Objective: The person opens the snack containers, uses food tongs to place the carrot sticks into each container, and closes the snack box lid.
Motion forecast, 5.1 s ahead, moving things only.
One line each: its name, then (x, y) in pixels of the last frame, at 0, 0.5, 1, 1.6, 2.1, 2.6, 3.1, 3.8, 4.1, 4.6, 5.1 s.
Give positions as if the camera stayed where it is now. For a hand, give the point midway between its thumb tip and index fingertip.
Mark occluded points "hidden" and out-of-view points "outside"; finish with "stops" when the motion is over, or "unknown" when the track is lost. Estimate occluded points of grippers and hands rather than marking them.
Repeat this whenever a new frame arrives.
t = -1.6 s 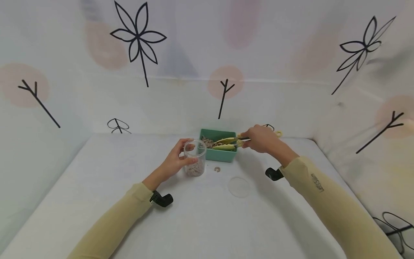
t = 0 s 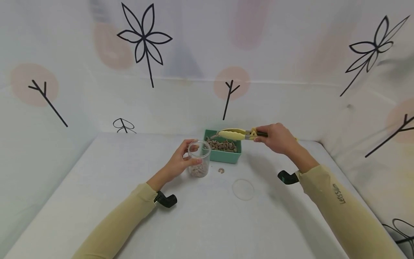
yellow-tipped food tongs: (248, 134) (249, 130) (236, 131) (219, 136) (223, 135) (244, 133) (243, 139) (238, 143) (239, 143) (239, 143) (245, 136)
bunch of brownish snack pieces: (216, 135) (215, 130) (200, 139) (194, 149) hidden hidden hidden hidden hidden hidden hidden
bunch of brownish snack pieces: hidden hidden hidden hidden hidden hidden hidden hidden hidden (214, 145) (216, 136)
right hand: (261, 136) (262, 132) (249, 132) (229, 139) (232, 137) (255, 132) (252, 138) (246, 141) (246, 142) (248, 143) (256, 136)

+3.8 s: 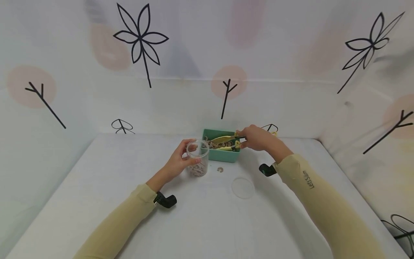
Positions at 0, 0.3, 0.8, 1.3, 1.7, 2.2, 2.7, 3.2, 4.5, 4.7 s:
yellow-tipped food tongs: (237, 142) (237, 142) (237, 142) (243, 135) (244, 133) (245, 132) (245, 134) (240, 129) (230, 142) (231, 142)
bunch of brownish snack pieces: hidden hidden (212, 144) (214, 136) (215, 133) (216, 131) (216, 133) (207, 129) hidden hidden
right hand: (244, 140) (244, 141) (246, 141) (254, 135) (256, 132) (258, 132) (258, 134) (253, 128) (242, 140) (242, 140)

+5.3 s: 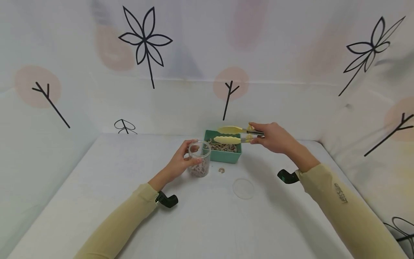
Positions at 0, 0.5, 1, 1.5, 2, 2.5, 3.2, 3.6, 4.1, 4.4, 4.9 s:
yellow-tipped food tongs: (245, 135) (243, 141) (238, 143) (235, 144) (237, 141) (244, 137) (245, 130) (234, 136) (231, 141) (231, 142) (239, 136)
bunch of brownish snack pieces: hidden hidden hidden hidden (212, 143) (216, 139) (214, 131) (200, 139) (198, 144) hidden hidden
right hand: (256, 134) (251, 139) (243, 142) (241, 141) (244, 140) (253, 136) (256, 129) (244, 133) (240, 139) (239, 139) (248, 134)

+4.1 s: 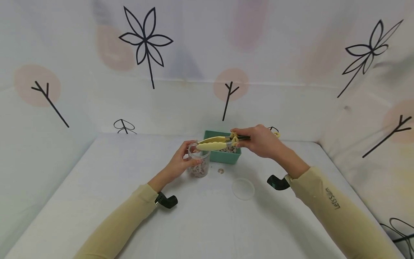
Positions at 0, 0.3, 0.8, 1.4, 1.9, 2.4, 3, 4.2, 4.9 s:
yellow-tipped food tongs: (231, 142) (230, 142) (239, 136) (243, 142) (237, 143) (236, 144) (236, 143) (238, 141) (245, 134)
bunch of brownish snack pieces: hidden hidden hidden hidden hidden hidden (210, 145) (212, 141) (216, 134)
right hand: (240, 139) (239, 140) (247, 135) (250, 140) (242, 142) (240, 143) (242, 142) (246, 140) (255, 133)

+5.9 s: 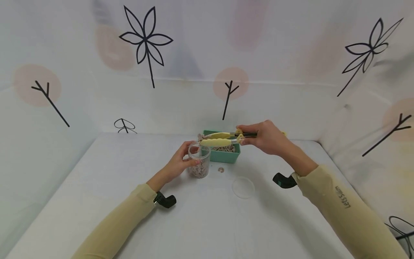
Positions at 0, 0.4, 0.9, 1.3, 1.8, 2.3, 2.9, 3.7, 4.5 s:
yellow-tipped food tongs: (235, 138) (233, 142) (233, 143) (233, 143) (237, 140) (248, 136) (245, 138) (236, 142) (244, 133)
bunch of brownish snack pieces: hidden hidden hidden hidden hidden hidden hidden (217, 146) (218, 134)
right hand: (245, 135) (242, 140) (242, 140) (243, 141) (246, 139) (257, 135) (250, 138) (243, 142) (253, 132)

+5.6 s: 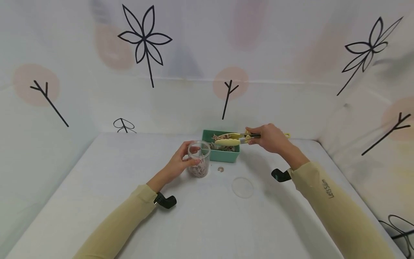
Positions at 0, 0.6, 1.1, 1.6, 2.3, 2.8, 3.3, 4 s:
yellow-tipped food tongs: (244, 138) (244, 131) (231, 138) (229, 140) (222, 138) (229, 131) (240, 134) (234, 142)
bunch of brownish snack pieces: (217, 137) (214, 130) (201, 139) (199, 144) (199, 146) hidden hidden hidden
right hand: (253, 136) (253, 129) (240, 135) (237, 137) (226, 136) (237, 129) (249, 131) (241, 140)

